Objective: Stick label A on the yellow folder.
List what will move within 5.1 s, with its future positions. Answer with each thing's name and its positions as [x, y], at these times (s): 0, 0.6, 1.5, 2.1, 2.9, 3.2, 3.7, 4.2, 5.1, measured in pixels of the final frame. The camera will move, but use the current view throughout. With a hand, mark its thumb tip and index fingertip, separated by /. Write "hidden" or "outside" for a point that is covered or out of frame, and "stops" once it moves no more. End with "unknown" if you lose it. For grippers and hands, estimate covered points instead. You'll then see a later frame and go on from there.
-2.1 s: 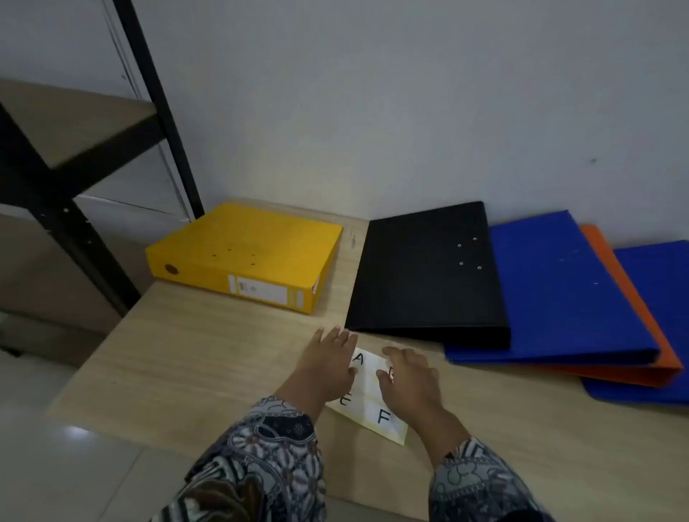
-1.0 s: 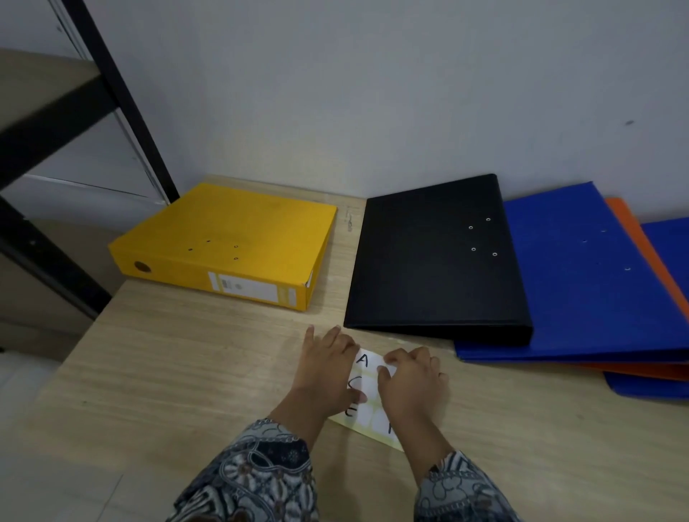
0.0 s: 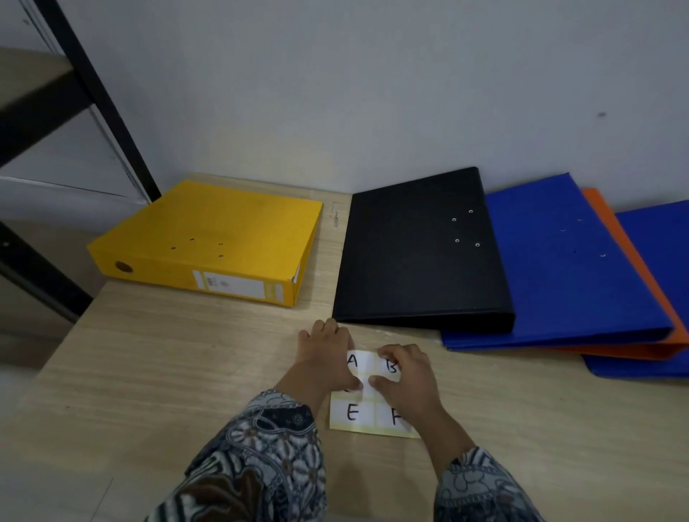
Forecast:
yellow lever arch folder: [209, 239] [209, 239] [209, 239] [209, 239] [209, 239] [209, 239] [209, 239] [206, 231] [222, 234]
white label A: [355, 362] [366, 356] [369, 360] [362, 365] [357, 360] [290, 327] [236, 263] [255, 258] [237, 258]
left hand: [361, 382]/[349, 343] [363, 359]/[370, 356] [362, 364]/[369, 364] [353, 383]/[352, 344] [322, 366]/[321, 331] [271, 337]/[268, 318] [154, 280]/[158, 255] [195, 270]/[202, 232] [218, 259]/[227, 233]
right hand: [370, 375]/[376, 350] [375, 364]/[374, 350] [380, 363]/[380, 356] [381, 359]/[380, 359] [379, 346]/[376, 350] [317, 314]/[315, 318] [268, 271]/[265, 274] [276, 276]/[270, 276] [251, 274]/[248, 274]

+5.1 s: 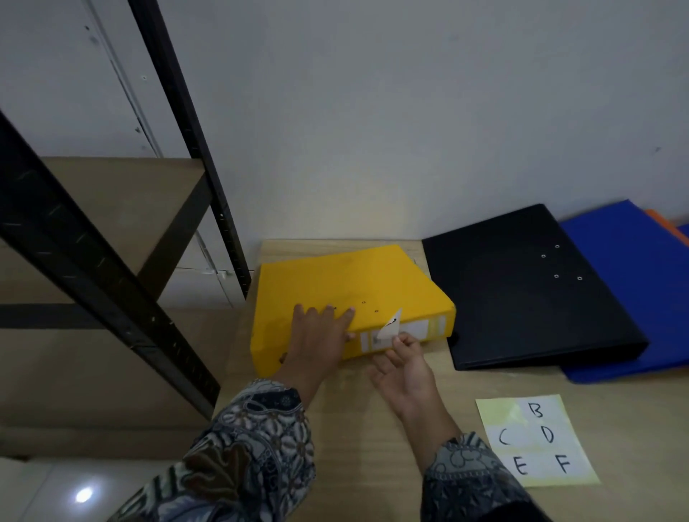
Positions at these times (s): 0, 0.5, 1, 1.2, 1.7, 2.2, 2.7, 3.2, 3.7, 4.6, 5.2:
yellow lever arch folder: [344, 301] [374, 272] [383, 249] [376, 246] [380, 244] [379, 243] [368, 245] [376, 248] [383, 253] [357, 255] [326, 261]
white label A: [391, 326] [416, 287] [402, 233] [386, 224] [373, 276] [373, 274] [364, 274] [371, 276] [380, 282] [357, 283] [324, 291]
left hand: [352, 327]/[350, 299] [359, 292]/[361, 266] [354, 250]/[347, 225] [344, 236]/[342, 216] [343, 240]/[374, 238] [355, 261]/[351, 229] [344, 269]/[335, 233] [350, 269]/[339, 234] [359, 279]/[356, 245] [325, 263]/[311, 230] [291, 272]/[290, 237]
right hand: [391, 338]/[395, 339] [417, 300]/[424, 299] [424, 242]/[436, 249] [411, 221]/[420, 232] [407, 261]/[412, 266] [407, 259]/[405, 253] [396, 261]/[394, 243] [402, 262]/[407, 260] [393, 273]/[429, 236] [382, 259]/[407, 228] [334, 266]/[355, 240]

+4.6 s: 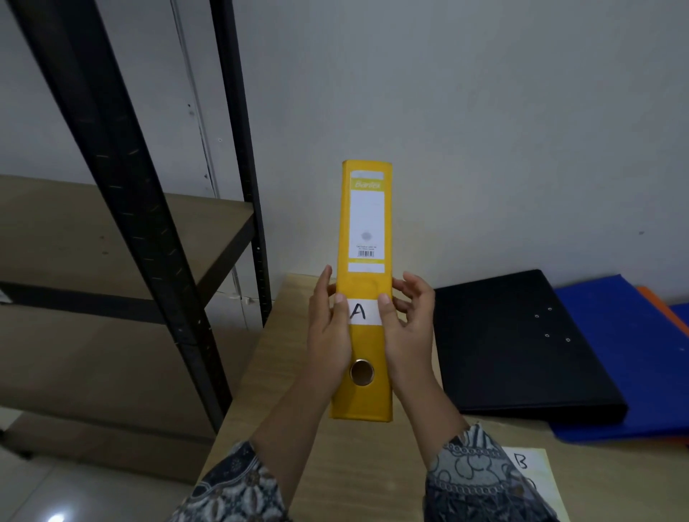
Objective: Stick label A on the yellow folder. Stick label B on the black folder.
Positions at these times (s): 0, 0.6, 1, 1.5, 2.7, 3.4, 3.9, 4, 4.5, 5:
yellow lever arch folder: [365, 288] [342, 290] [334, 290] [332, 283] [285, 275] [291, 277] [294, 268] stops
white label A: [363, 311] [336, 314] [330, 312] [326, 305] [288, 331] stops
left hand: [340, 290]/[332, 265] [314, 294]/[316, 269] [308, 297]/[304, 271] [305, 271]/[309, 253] [272, 313]/[261, 274] [280, 331]/[258, 293] [365, 423]/[366, 393] [401, 443]/[406, 414] [516, 461]/[514, 441] [526, 478]/[502, 437]
right hand: [383, 293]/[405, 272] [346, 294]/[364, 277] [333, 305]/[353, 276] [340, 287]/[348, 263] [295, 315]/[309, 284] [315, 347]/[326, 315] [461, 435]/[450, 425] [493, 451]/[479, 439] [554, 467]/[536, 450] [539, 457]/[532, 441]

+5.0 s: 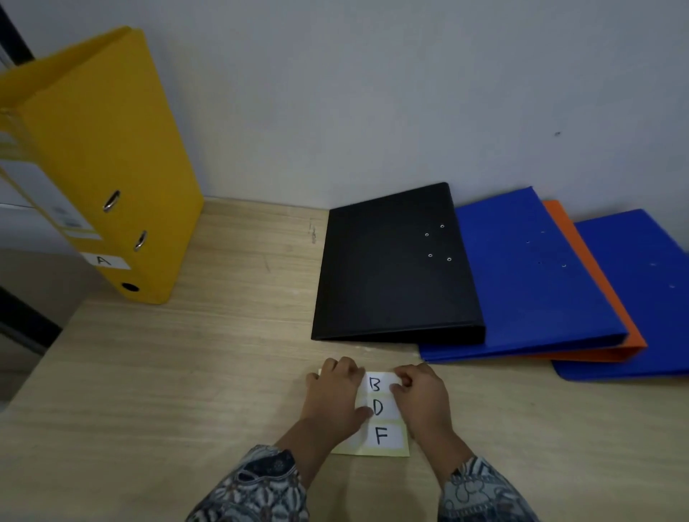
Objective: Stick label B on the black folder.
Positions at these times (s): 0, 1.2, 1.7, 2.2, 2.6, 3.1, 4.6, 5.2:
black lever arch folder: [395, 267] [395, 267] [395, 267] [395, 267] [395, 267] [395, 267] [323, 222] [319, 220]
sheet of letter labels: [366, 413] [365, 414] [365, 413] [364, 412] [366, 410] [360, 391] stops
white label B: [378, 383] [378, 383] [377, 383] [378, 385] [386, 389] [481, 306] [308, 177] [298, 171]
left hand: [373, 402]/[362, 363] [374, 400]/[364, 360] [374, 400]/[364, 360] [375, 401]/[360, 353] [375, 403]/[356, 344] [398, 332]/[395, 306] [310, 170]/[300, 161] [290, 131]/[316, 156]
right hand: [396, 380]/[396, 365] [396, 376]/[398, 361] [397, 381]/[394, 378] [394, 388]/[391, 387] [404, 380]/[402, 382] [497, 317]/[503, 316] [341, 176]/[332, 171] [328, 166]/[322, 169]

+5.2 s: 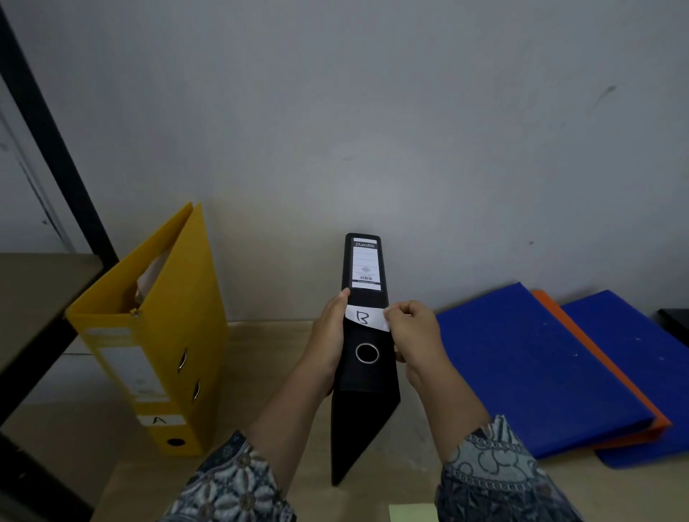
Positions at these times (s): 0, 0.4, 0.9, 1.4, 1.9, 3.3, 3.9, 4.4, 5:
black lever arch folder: [365, 344] [367, 345] [369, 346] [370, 345] [360, 347] [277, 365] [249, 341] [238, 325] [231, 329]
white label B: [366, 317] [367, 319] [367, 319] [368, 320] [360, 320] [255, 444] [237, 439] [244, 415] [231, 415]
left hand: [360, 289]/[372, 300] [355, 314]/[354, 289] [353, 320]/[353, 289] [362, 306]/[362, 285] [352, 306]/[357, 308] [223, 419]/[218, 366] [213, 403]/[202, 369] [218, 395]/[197, 359] [222, 448]/[198, 399]
right hand: [387, 309]/[382, 311] [388, 311]/[383, 311] [389, 314]/[386, 313] [373, 305]/[396, 301] [373, 304]/[372, 310] [264, 397]/[278, 360] [238, 406]/[244, 378] [236, 386]/[246, 372] [229, 389]/[251, 367]

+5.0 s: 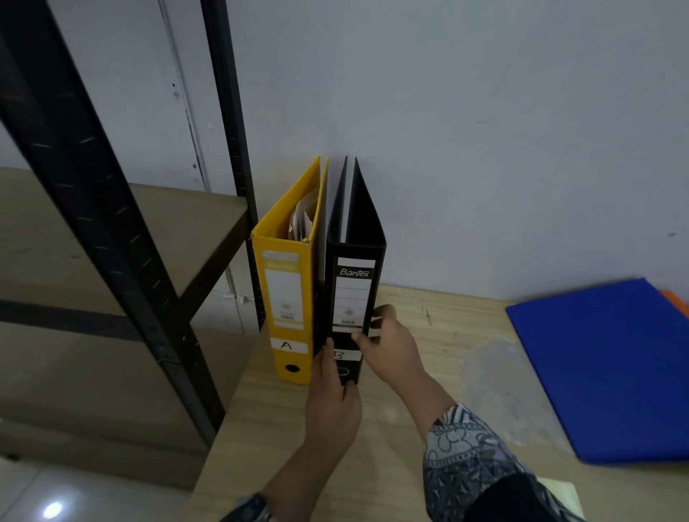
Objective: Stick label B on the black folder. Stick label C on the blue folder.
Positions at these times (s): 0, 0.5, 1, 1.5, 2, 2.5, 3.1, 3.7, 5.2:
blue lever arch folder: [608, 369] [608, 369] [608, 369] [608, 369] [608, 369] [608, 369] [608, 369] [611, 367] [555, 322]
sheet of letter labels: [561, 495] [561, 495] [561, 495] outside outside outside outside stops
white label C: hidden hidden [510, 514] [510, 514] [510, 514] [518, 516] [582, 465] outside outside
left hand: [346, 378]/[327, 333] [401, 417]/[396, 385] [518, 497]/[512, 462] outside/[499, 507] outside/[495, 508] outside/[493, 469] [561, 502]/[538, 443] outside/[659, 392] [663, 295]/[618, 314]
right hand: [354, 329]/[370, 314] [423, 379]/[430, 374] [551, 500]/[534, 493] [533, 514]/[522, 483] [530, 509]/[522, 495] [531, 498]/[531, 505] [604, 465]/[605, 472] outside outside

